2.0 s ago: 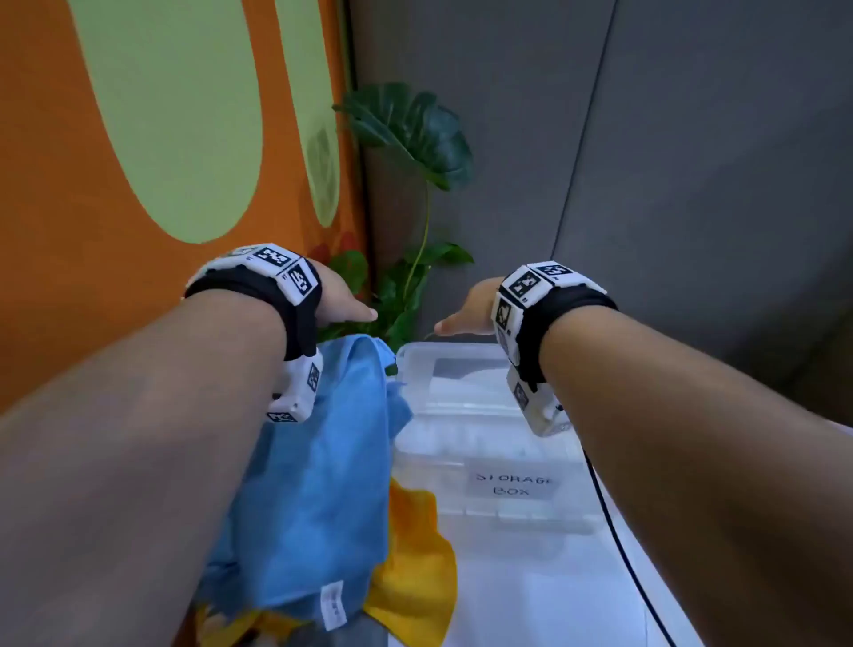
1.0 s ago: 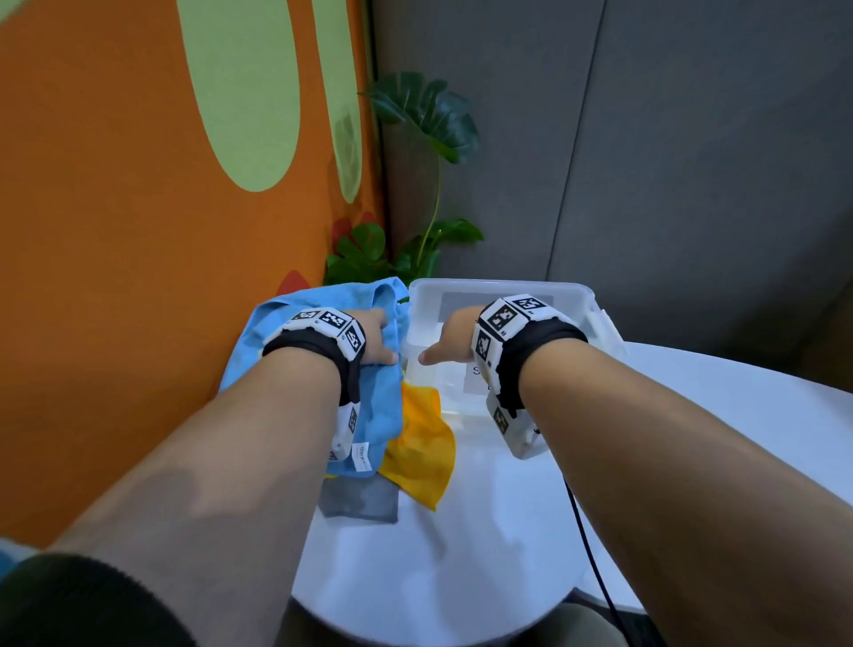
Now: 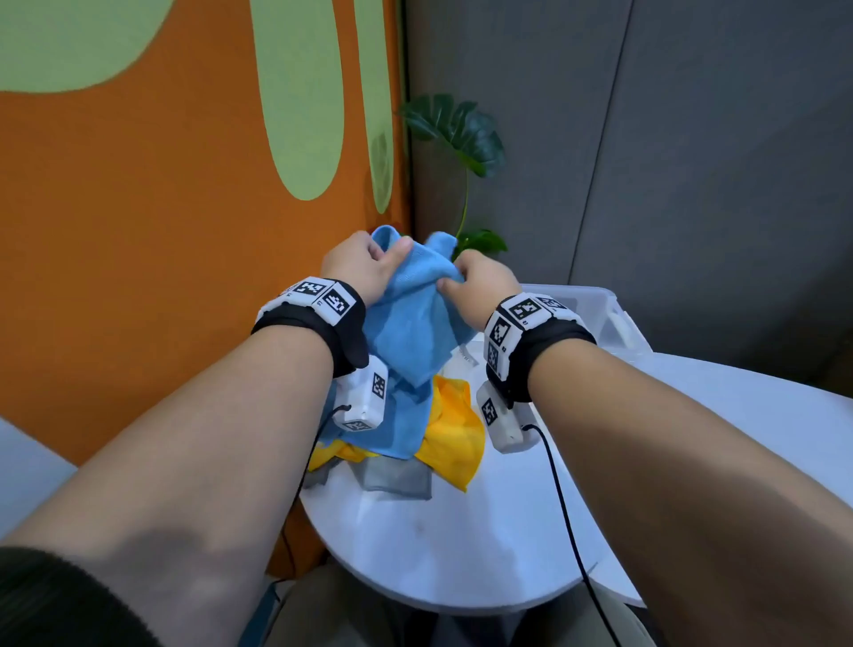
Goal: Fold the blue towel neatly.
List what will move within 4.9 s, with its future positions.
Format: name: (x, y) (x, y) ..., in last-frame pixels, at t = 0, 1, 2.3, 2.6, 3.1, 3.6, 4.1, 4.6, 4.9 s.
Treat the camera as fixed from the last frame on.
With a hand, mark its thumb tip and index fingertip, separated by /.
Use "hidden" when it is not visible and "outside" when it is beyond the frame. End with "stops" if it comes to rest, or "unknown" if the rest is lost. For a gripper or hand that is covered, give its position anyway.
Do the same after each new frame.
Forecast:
blue towel: (411, 320) (438, 277) (498, 291) (479, 393) (472, 421) (471, 402) (477, 397) (474, 429) (481, 427)
left hand: (407, 237)/(381, 262) (302, 192)/(315, 193) (284, 106)/(262, 103) (321, 218)/(321, 223) (405, 289)/(396, 291) (479, 325)/(466, 316) (460, 311)/(476, 304) (449, 328)/(466, 294) (462, 358)/(446, 342)
right hand: (442, 277)/(455, 281) (599, 220)/(590, 216) (823, 74)/(822, 35) (667, 226)/(659, 215) (542, 312)/(546, 308) (470, 310)/(480, 301) (471, 301)/(474, 301) (506, 324)/(471, 314) (526, 295)/(494, 283)

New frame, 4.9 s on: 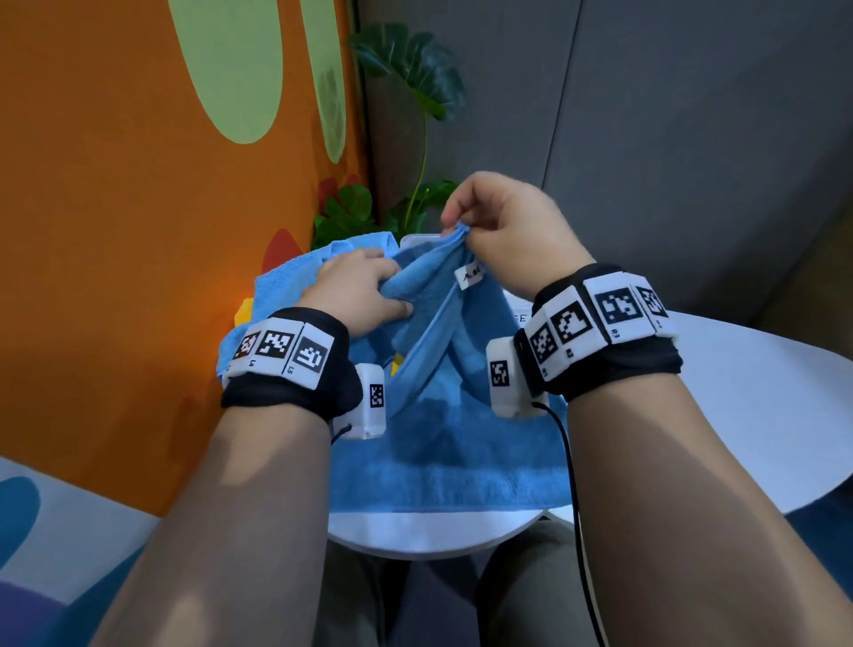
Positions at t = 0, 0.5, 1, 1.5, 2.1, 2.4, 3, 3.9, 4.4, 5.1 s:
blue towel: (440, 380) (437, 321) (432, 342) (435, 367) (428, 347) (418, 335) (385, 309) (380, 297) (378, 297) (384, 288)
left hand: (419, 310)/(402, 295) (343, 196)/(363, 179) (316, 207)/(331, 178) (435, 241)/(430, 241) (404, 185)/(416, 181) (361, 157)/(376, 147) (243, 165)/(247, 147) (183, 199)/(180, 192) (174, 206)/(172, 202) (179, 218)/(178, 216)
right hand: (483, 239)/(447, 226) (562, 194)/(549, 170) (534, 204)/(503, 193) (452, 238)/(462, 225) (432, 315)/(432, 298) (445, 326)/(459, 319) (487, 311)/(508, 316) (539, 265)/(532, 269) (553, 251)/(552, 242) (569, 222)/(571, 222)

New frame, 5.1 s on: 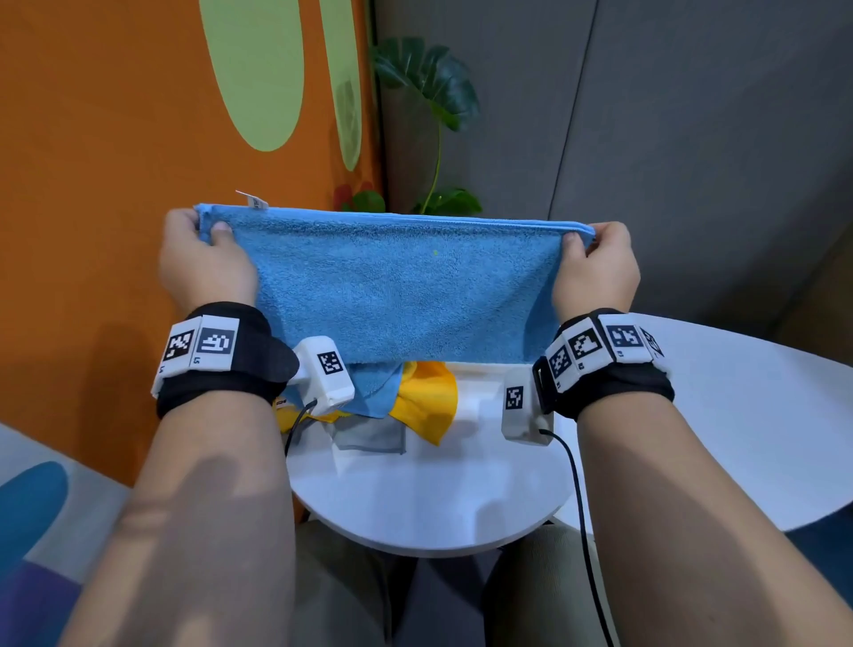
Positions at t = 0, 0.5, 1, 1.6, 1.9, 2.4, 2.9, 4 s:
blue towel: (400, 289) (416, 331) (424, 340) (408, 341) (412, 353) (417, 369) (431, 366) (428, 344)
left hand: (209, 220)/(208, 218) (255, 261)/(268, 267) (313, 239)/(309, 233) (232, 243)/(231, 248) (258, 272)/(255, 275) (387, 279)/(376, 286) (421, 281)/(422, 293) (389, 314)/(369, 308)
right hand: (580, 229)/(582, 230) (572, 265)/(573, 267) (537, 257)/(535, 259) (553, 290)/(553, 314) (571, 299)/(568, 314) (451, 296)/(462, 303) (427, 293)/(435, 303) (475, 278)/(457, 269)

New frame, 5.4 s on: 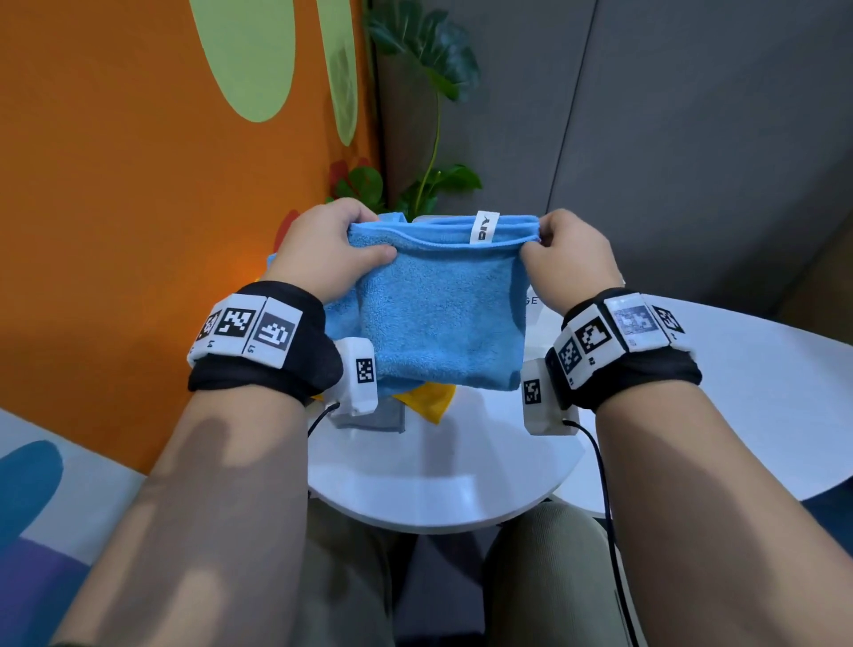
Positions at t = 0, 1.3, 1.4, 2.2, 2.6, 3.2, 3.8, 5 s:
blue towel: (443, 307) (432, 314) (432, 316) (451, 306) (460, 280) (453, 283) (459, 275) (440, 288)
left hand: (396, 247)/(382, 234) (381, 245)/(369, 215) (385, 250)/(373, 216) (429, 312)/(427, 279) (400, 307)/(397, 287) (351, 295)/(357, 280) (400, 286)/(393, 291) (359, 250)/(355, 238)
right hand: (541, 240)/(531, 235) (501, 256)/(503, 256) (505, 260)/(513, 266) (470, 235)/(460, 235) (513, 207)/(501, 204) (530, 215)/(518, 208) (516, 209)/(499, 201) (527, 234)/(519, 238)

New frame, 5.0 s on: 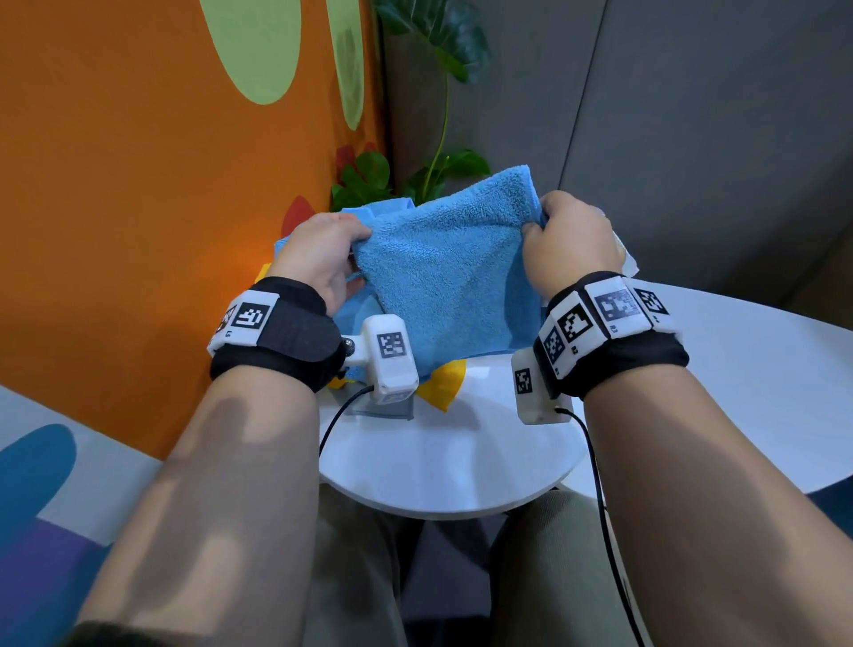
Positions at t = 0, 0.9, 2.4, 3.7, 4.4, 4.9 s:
blue towel: (450, 273) (452, 282) (478, 309) (486, 338) stops
left hand: (368, 234)/(364, 222) (365, 234)/(345, 235) (445, 252)/(437, 246) (488, 259)/(484, 274) (503, 250)/(491, 268) (494, 247)/(485, 270)
right hand: (541, 218)/(532, 222) (546, 216)/(531, 214) (577, 275)/(579, 254) (494, 269)/(504, 254) (506, 247)/(492, 246) (501, 252)/(501, 249)

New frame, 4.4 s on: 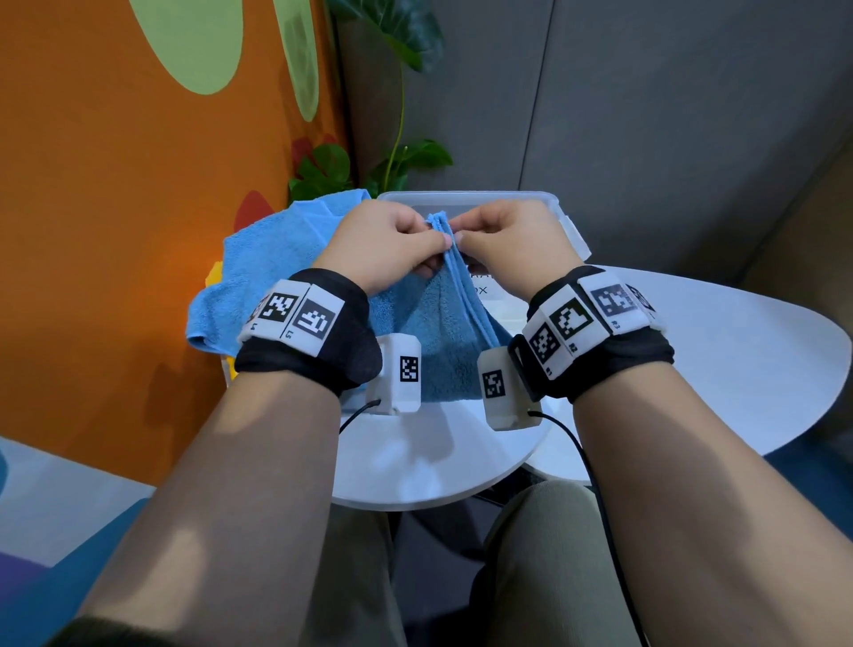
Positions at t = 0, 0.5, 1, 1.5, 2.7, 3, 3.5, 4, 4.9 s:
blue towel: (446, 323) (442, 324) (442, 325) (443, 323) (447, 324) (446, 324) (446, 321) (464, 311) (473, 385)
left hand: (450, 237)/(439, 255) (441, 234)/(433, 257) (436, 239)/(436, 257) (441, 229)/(439, 253) (422, 235)/(422, 264) (436, 226)/(435, 257) (420, 263)/(434, 254) (404, 316)/(406, 272) (432, 316)/(436, 302)
right hand: (452, 234)/(438, 233) (448, 239)/(447, 236) (453, 243)/(450, 234) (456, 234)/(451, 236) (465, 237)/(453, 228) (454, 239)/(447, 232) (482, 257)/(456, 237) (486, 251)/(473, 234) (531, 337)/(539, 318)

